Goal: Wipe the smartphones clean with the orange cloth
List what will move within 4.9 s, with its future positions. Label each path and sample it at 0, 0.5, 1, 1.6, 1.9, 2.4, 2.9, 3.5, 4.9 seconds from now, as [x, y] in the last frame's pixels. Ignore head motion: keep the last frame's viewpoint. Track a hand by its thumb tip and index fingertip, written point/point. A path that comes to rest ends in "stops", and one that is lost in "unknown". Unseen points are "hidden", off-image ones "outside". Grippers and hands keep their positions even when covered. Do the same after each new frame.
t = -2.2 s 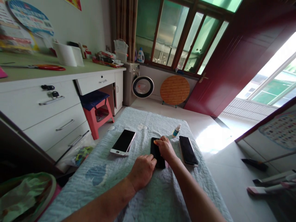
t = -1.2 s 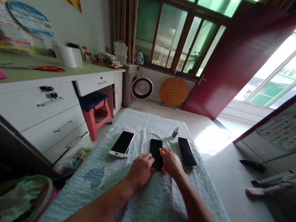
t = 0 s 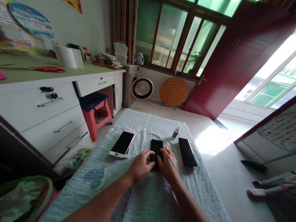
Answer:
orange cloth: [166, 150] [176, 155] stops
black smartphone: [156, 154] [156, 153] [155, 153] [153, 152] [156, 151] [182, 144] [181, 146] [161, 153] [187, 150]
left hand: [154, 164]/[155, 154] [151, 153]/[149, 146] [152, 153]/[151, 150] [155, 154]/[154, 155] [155, 152]/[155, 151] [151, 153]/[151, 149] [154, 157]/[153, 151] [161, 165]/[163, 166] [152, 159]/[155, 157]
right hand: [160, 156]/[160, 150] [151, 161]/[159, 148] [154, 164]/[158, 147] [150, 163]/[157, 145] [155, 163]/[159, 144] [178, 149]/[186, 140] [178, 148]/[183, 139] [162, 159]/[160, 142] [183, 150]/[191, 144]

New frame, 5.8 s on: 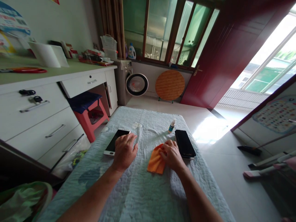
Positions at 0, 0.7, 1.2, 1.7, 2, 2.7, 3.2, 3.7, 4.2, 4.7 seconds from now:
orange cloth: [157, 160] [162, 160] [164, 157] [163, 158] [164, 157] [163, 157] [163, 158] [164, 157] [161, 157] [161, 155]
pale gold smartphone: [116, 141] [116, 141] [118, 140] [118, 140] [118, 140] [118, 140] [118, 141] [133, 143] [138, 149] [138, 150]
left hand: [136, 143]/[138, 136] [136, 143]/[137, 137] [128, 138]/[129, 132] [125, 138]/[124, 132] [125, 139]/[123, 133] [125, 140]/[122, 134] [124, 141]/[122, 133] [137, 146]/[137, 137] [142, 152]/[142, 142] [143, 154]/[138, 143]
right hand: [162, 152]/[161, 151] [160, 149]/[160, 153] [169, 150]/[169, 154] [169, 153]/[168, 158] [168, 145]/[170, 152] [165, 151]/[168, 157] [162, 154]/[168, 158] [178, 161]/[184, 165] [162, 156]/[162, 153] [161, 147]/[161, 149]

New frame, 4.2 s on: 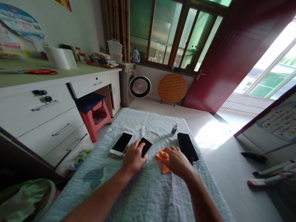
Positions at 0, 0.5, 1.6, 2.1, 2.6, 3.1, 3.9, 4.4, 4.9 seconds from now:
orange cloth: [163, 160] [163, 158] [160, 150] [153, 158] [152, 155] [153, 157] [156, 154] [154, 154] [154, 150]
pale gold smartphone: [141, 150] [141, 152] [152, 156] stops
left hand: [144, 154]/[145, 144] [145, 156]/[141, 144] [154, 174]/[153, 150] [149, 155]/[153, 153] [146, 146]/[150, 141] [153, 157]/[152, 142] [153, 152]/[152, 150] [154, 170]/[153, 146] [152, 172]/[153, 146]
right hand: [164, 159]/[164, 156] [164, 150]/[164, 151] [165, 149]/[163, 143] [157, 153]/[153, 152] [157, 151]/[157, 148] [159, 149]/[158, 149] [158, 151]/[159, 150] [154, 160]/[151, 152] [155, 157]/[151, 152]

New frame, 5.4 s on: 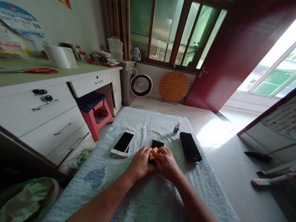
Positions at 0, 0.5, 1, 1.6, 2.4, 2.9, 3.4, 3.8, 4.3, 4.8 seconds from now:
orange cloth: [154, 153] [160, 146] [159, 148] [159, 148] [159, 148] [159, 147] [163, 144] [162, 145] stops
right hand: [156, 159]/[152, 158] [161, 152]/[158, 147] [161, 152]/[157, 150] [162, 153]/[157, 150] [160, 151]/[156, 148] [162, 152]/[158, 146] [162, 143]/[160, 146] [163, 143]/[160, 145] [164, 143]/[161, 147] [160, 149]/[160, 146]

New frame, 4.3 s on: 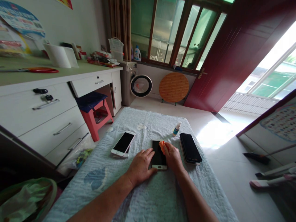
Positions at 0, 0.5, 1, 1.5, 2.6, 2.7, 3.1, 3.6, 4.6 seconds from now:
right hand: [164, 144]/[161, 147] [160, 150]/[160, 146] [164, 144]/[164, 151] [164, 147]/[162, 150] [163, 147]/[163, 152] [163, 147]/[163, 152] [162, 147]/[164, 152] [163, 147]/[164, 153] [159, 150]/[161, 156]

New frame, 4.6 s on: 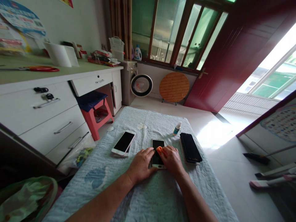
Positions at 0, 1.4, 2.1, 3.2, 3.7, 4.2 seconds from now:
orange cloth: [160, 150] [159, 148] [161, 141] [158, 138] [154, 139] [155, 139]
right hand: [160, 150]/[161, 155] [161, 149]/[158, 151] [161, 140]/[162, 145] [158, 137]/[159, 141] [155, 141]/[153, 142] [157, 140]/[156, 141]

